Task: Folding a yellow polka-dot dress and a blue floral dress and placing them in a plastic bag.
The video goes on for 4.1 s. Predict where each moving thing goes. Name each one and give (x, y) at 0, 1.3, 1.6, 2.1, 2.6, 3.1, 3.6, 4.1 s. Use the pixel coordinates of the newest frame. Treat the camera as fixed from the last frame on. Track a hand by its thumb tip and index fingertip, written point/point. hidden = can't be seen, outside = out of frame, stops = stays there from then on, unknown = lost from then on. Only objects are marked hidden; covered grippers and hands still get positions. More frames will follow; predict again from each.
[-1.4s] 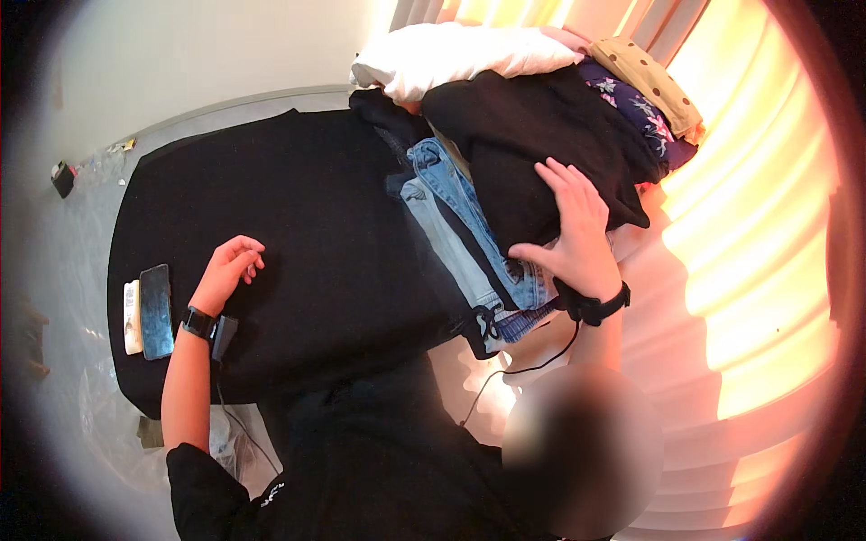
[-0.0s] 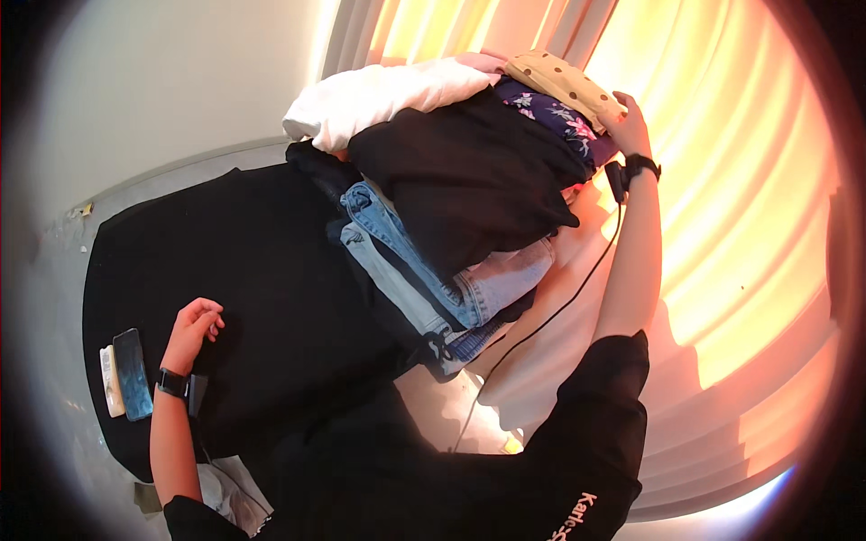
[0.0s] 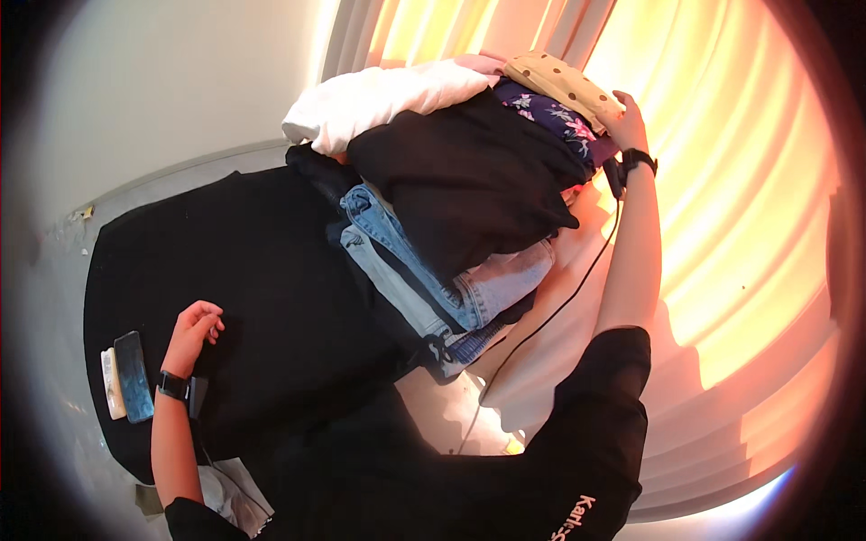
yellow polka-dot dress: (568, 84) (274, 183) (180, 314) (210, 290) (221, 325) (222, 327) (219, 326) (200, 282)
left hand: (214, 317)/(220, 316) (192, 304)/(201, 297) (139, 303)/(153, 289) (142, 291)/(162, 275) (135, 326)/(136, 311) (155, 360)/(156, 327) (168, 376)/(172, 335) (96, 216)/(96, 210)
right hand: (596, 111)/(611, 91) outside (192, 246)/(202, 228) (252, 244)/(246, 247) (287, 276)/(285, 260) (315, 322)/(279, 282) (298, 318)/(276, 306) (277, 159)/(279, 150)

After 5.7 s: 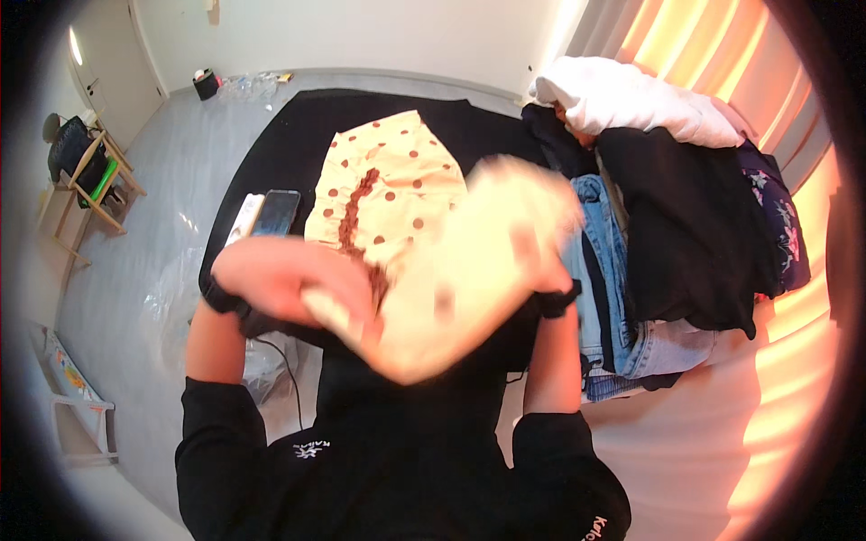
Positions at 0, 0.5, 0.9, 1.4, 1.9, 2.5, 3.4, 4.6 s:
yellow polka-dot dress: (419, 237) (398, 277) (402, 274) (400, 274) (371, 264) (358, 270) (354, 269) (333, 271)
left hand: (335, 324)/(366, 330) (338, 362)/(366, 354) (375, 229)/(389, 204) (413, 222)/(419, 203) (219, 192)/(219, 166) (203, 219)/(209, 203) (261, 274)/(265, 262) (200, 293)/(204, 282)
right hand: (477, 254)/(486, 199) (498, 308)/(499, 286) (473, 266)/(494, 238) (474, 243)/(475, 245) (468, 242)/(478, 249) (489, 216)/(488, 228) (467, 253)/(475, 229) (482, 242)/(481, 232)

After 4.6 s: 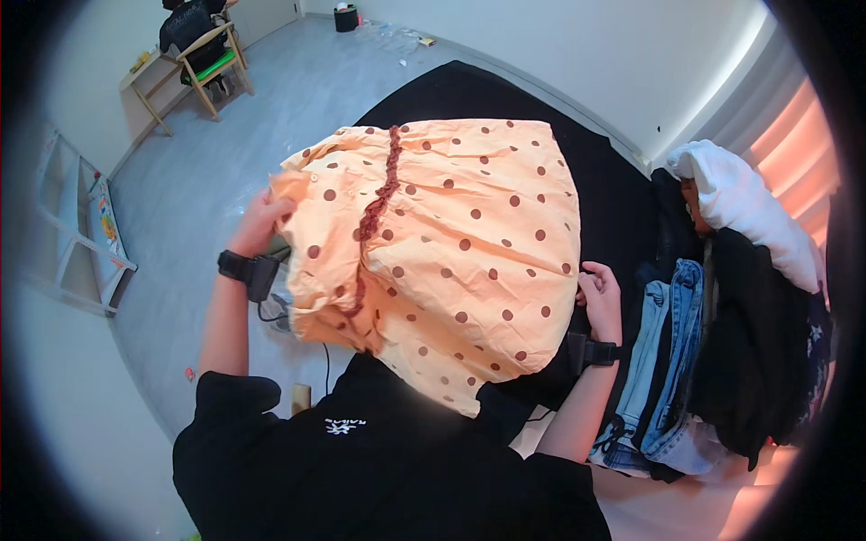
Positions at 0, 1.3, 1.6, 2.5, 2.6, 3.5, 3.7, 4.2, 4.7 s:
yellow polka-dot dress: (440, 243) (525, 394) (504, 436) (548, 198) (526, 187) (516, 207) (505, 229) (504, 213) (487, 208)
left hand: (293, 205)/(300, 197) (340, 414)/(365, 390) (252, 371)/(272, 368) (473, 4)/outside (452, 74)/(446, 64) (426, 134)/(432, 121) (370, 118)/(379, 108) (480, 291)/(496, 260) (476, 333)/(489, 323)
right hand: (582, 278)/(583, 268) (618, 474)/(621, 462) (586, 514)/(593, 500) (680, 152)/(701, 143) (637, 192)/(660, 181) (599, 283)/(602, 263) (626, 326)/(624, 309) (622, 214)/(626, 205) (583, 193)/(583, 201)

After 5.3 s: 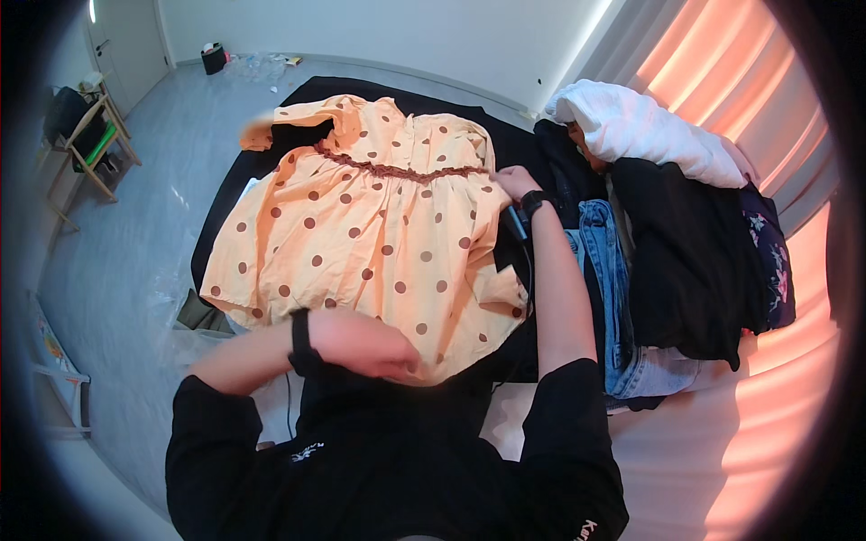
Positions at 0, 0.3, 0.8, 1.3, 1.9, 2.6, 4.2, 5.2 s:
yellow polka-dot dress: (376, 237) (385, 244) (388, 245) (389, 243) (387, 247) (380, 246) (387, 249) (417, 240)
left hand: (408, 376)/(408, 371) (378, 209)/(379, 206) (354, 191)/(357, 195) (352, 186)/(355, 187) (352, 184)/(355, 186) (349, 182)/(352, 185) (272, 102)/(273, 109) (430, 189)/(442, 162)
right hand: (487, 173)/(488, 181) (473, 195)/(481, 198) (534, 153)/(528, 148) (545, 123)/(552, 120) (565, 212)/(576, 183) (467, 99)/(471, 79) (414, 166)/(410, 160) (476, 162)/(472, 150)

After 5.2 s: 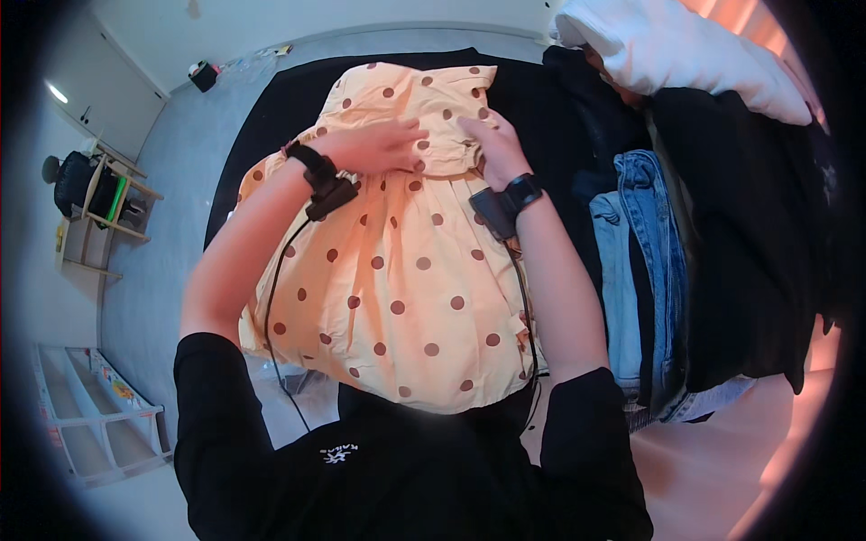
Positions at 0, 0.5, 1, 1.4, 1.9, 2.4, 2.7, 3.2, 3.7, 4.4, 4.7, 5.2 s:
yellow polka-dot dress: (392, 241) (404, 231) (394, 234) (366, 242) (366, 242) (366, 242) (366, 242) (366, 242) (403, 229) (344, 306) (330, 363) (367, 317)
left hand: (414, 164)/(426, 126) (353, 98)/(334, 77) (341, 97)/(318, 88) (344, 73)/(345, 63) (346, 46)/(359, 44) (390, 79)/(383, 87) (459, 181)/(443, 172) (468, 190)/(461, 202) (341, 94)/(333, 107) (234, 82)/(244, 55) (205, 260)/(194, 247) (277, 364)/(289, 361)
right hand: (466, 117)/(463, 103) (460, 97)/(502, 80) (462, 102)/(494, 89) (383, 119)/(402, 96) (331, 158)/(339, 168) (390, 106)/(388, 104) (426, 73)/(433, 64) (435, 63)/(442, 57) (465, 94)/(494, 93) (492, 47)/(498, 18) (525, 276)/(537, 261) (508, 368)/(482, 366)

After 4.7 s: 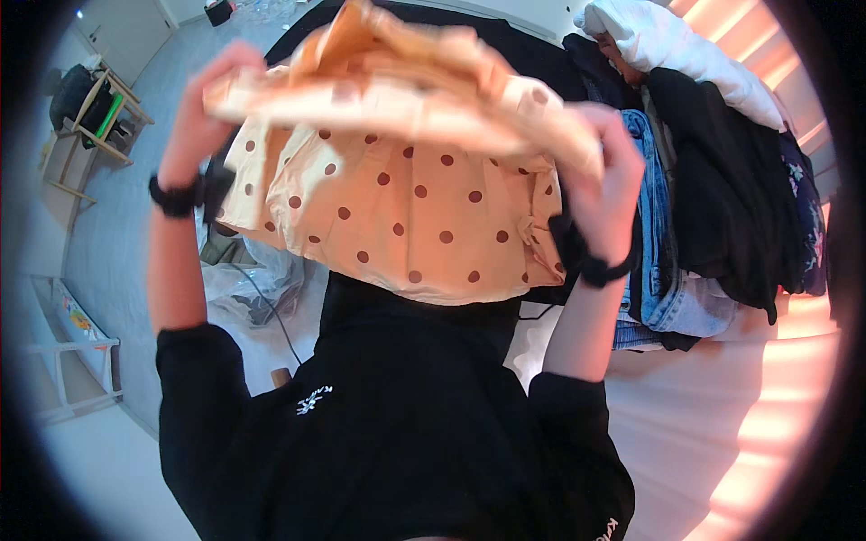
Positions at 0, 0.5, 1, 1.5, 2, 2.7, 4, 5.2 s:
yellow polka-dot dress: (399, 162) (390, 193) (388, 194) (384, 199) (374, 197) (375, 192) (417, 196) (454, 200)
left hand: (261, 93)/(257, 77) (281, 236)/(295, 234) (350, 188)/(368, 153) (234, 181)/(227, 162) (190, 154)/(188, 150) (219, 121)/(212, 132) (180, 183)/(185, 173) (408, 201)/(426, 154)
right hand: (557, 143)/(570, 126) (513, 265)/(491, 258) (451, 208)/(447, 173) (510, 198)/(495, 178) (543, 190)/(526, 179) (544, 190)/(531, 185) (627, 245)/(635, 223) (613, 234)/(593, 230)

